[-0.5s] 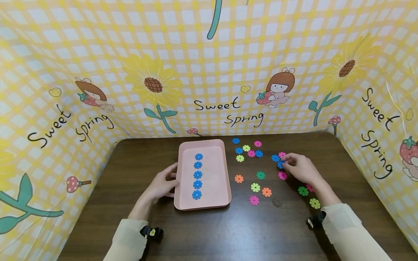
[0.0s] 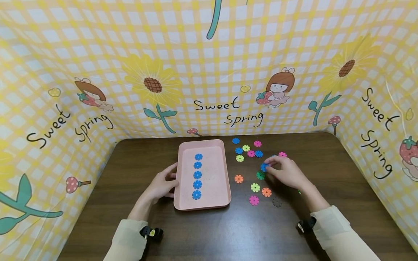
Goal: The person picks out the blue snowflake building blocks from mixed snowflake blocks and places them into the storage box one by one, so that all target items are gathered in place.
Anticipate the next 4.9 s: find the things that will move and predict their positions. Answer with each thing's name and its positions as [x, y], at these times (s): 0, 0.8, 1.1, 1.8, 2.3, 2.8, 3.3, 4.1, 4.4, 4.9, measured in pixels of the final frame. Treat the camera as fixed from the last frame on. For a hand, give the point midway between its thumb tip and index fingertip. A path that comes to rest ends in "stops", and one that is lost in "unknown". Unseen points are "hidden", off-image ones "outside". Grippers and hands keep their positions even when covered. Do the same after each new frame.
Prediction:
blue snowflake block: [265, 167] [229, 180] [219, 186] [216, 194] stops
right hand: [257, 165] [222, 178] [213, 185] [210, 192] [217, 182] [234, 171] [257, 162] [267, 157] stops

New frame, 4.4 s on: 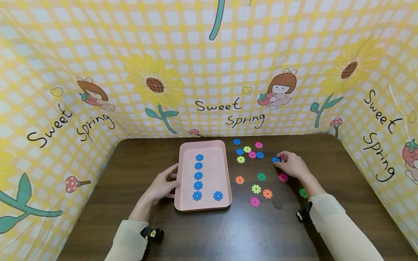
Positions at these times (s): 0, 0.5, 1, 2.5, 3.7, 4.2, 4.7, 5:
blue snowflake block: [276, 159] [276, 160] [273, 161] [224, 177] [219, 185] stops
right hand: [268, 159] [267, 161] [263, 161] [217, 177] [214, 176] [231, 163] [250, 156] [253, 155]

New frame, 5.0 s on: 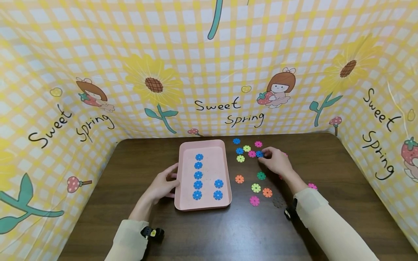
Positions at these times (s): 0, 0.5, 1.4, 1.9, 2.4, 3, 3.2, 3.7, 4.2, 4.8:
blue snowflake block: [259, 154] [259, 154] [259, 155] [249, 160] [231, 167] [218, 171] [217, 173] stops
right hand: [253, 155] [252, 153] [252, 154] [242, 158] [224, 166] [211, 171] [210, 172] [209, 173] [213, 165] [227, 153]

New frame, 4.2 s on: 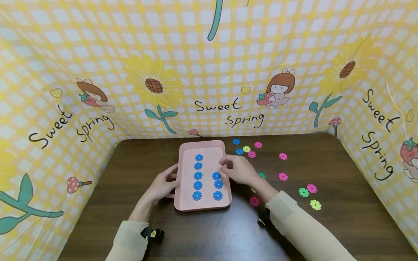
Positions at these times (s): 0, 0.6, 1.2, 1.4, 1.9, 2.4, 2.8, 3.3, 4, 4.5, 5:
blue snowflake block: [239, 152] [239, 151] [239, 151] [239, 151] [240, 151] [239, 152] [239, 151] [239, 151] [224, 157] [217, 162] [216, 164]
right hand: [213, 166] [227, 154] [232, 151] [232, 151] [231, 151] [231, 152] [230, 151] [229, 151] [215, 157] [209, 162] [207, 165]

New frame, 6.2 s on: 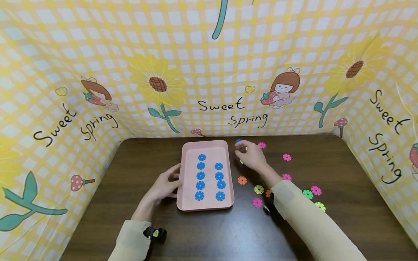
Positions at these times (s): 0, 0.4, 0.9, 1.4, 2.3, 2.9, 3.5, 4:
blue snowflake block: [239, 141] [239, 141] [240, 142] [239, 141] [237, 144] [233, 145] [224, 148] [219, 155]
right hand: [228, 148] [235, 144] [234, 141] [233, 140] [230, 142] [227, 142] [217, 147] [211, 154]

